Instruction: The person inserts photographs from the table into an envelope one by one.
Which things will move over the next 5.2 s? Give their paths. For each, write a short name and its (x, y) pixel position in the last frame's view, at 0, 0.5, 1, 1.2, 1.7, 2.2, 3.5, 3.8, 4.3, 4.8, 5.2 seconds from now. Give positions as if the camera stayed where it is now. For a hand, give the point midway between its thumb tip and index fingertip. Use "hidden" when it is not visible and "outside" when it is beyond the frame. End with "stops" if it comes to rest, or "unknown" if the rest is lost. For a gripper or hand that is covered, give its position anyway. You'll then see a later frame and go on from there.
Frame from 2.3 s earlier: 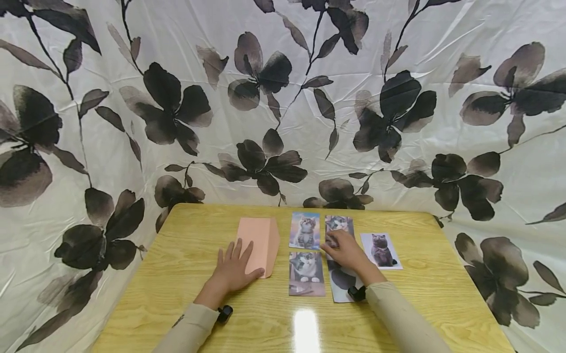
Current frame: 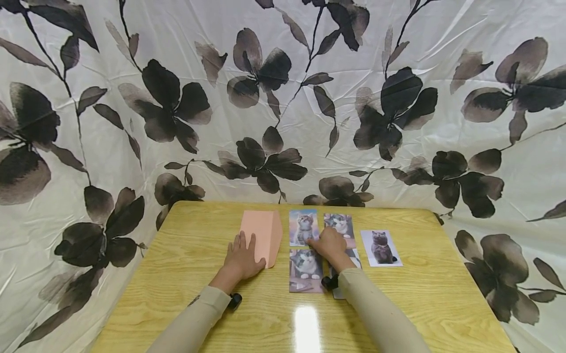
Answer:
kitten photo with blue background: (304, 227) (301, 227) (302, 228) (301, 223) (295, 218) (290, 221) (280, 233) (279, 234) stops
right hand: (305, 242) (305, 237) (305, 232) (304, 229) (299, 225) (294, 228) (283, 237) (282, 238) (282, 236) (279, 234) (277, 235)

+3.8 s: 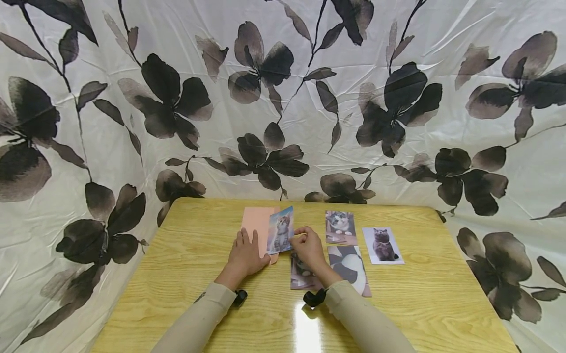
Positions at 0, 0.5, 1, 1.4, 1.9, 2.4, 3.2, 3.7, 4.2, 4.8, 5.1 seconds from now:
right hand: (284, 235) (283, 233) (280, 231) (278, 232) (275, 233) (274, 233) (272, 233) (272, 235) (270, 235) stops

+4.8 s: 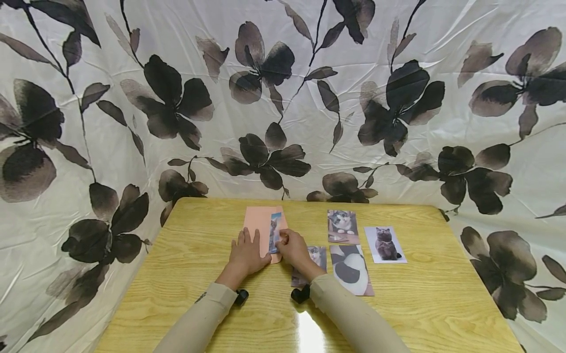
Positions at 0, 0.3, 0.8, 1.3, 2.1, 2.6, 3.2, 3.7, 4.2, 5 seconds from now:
right hand: (270, 236) (268, 235) (267, 235) (266, 236) (264, 236) (264, 237) (262, 238) (262, 235) (263, 235) (281, 227)

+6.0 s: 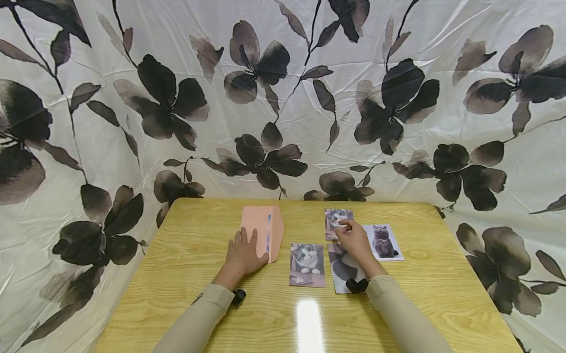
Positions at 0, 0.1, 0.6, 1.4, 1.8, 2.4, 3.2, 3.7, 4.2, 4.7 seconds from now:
gray and white kitten photo: (340, 226) (340, 226) (340, 226) (340, 226) (340, 225) (339, 226) (338, 226) (334, 226) (330, 222) (325, 220)
right hand: (328, 225) (332, 225) (341, 228) (341, 232) (341, 233) (341, 232) (342, 228) (338, 229) (334, 226) (329, 225)

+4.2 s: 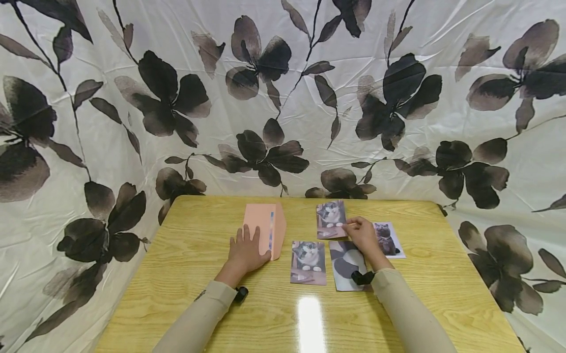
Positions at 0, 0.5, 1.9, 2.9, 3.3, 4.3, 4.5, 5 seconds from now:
gray and white kitten photo: (332, 220) (326, 217) (303, 219) (288, 224) (285, 225) stops
right hand: (335, 224) (330, 222) (307, 224) (292, 228) (289, 229) stops

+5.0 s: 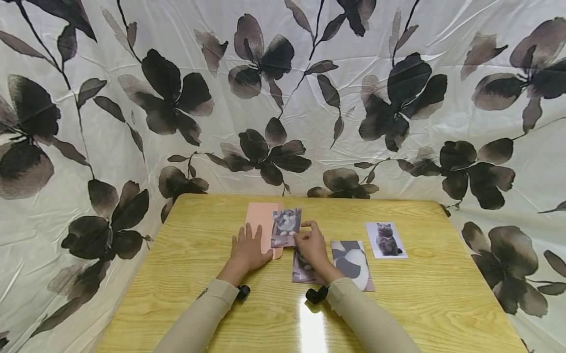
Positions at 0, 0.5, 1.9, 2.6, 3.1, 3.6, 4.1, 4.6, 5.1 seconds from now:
right hand: (289, 229) (289, 226) (284, 228) (280, 227) (279, 227) (279, 230) (275, 227) stops

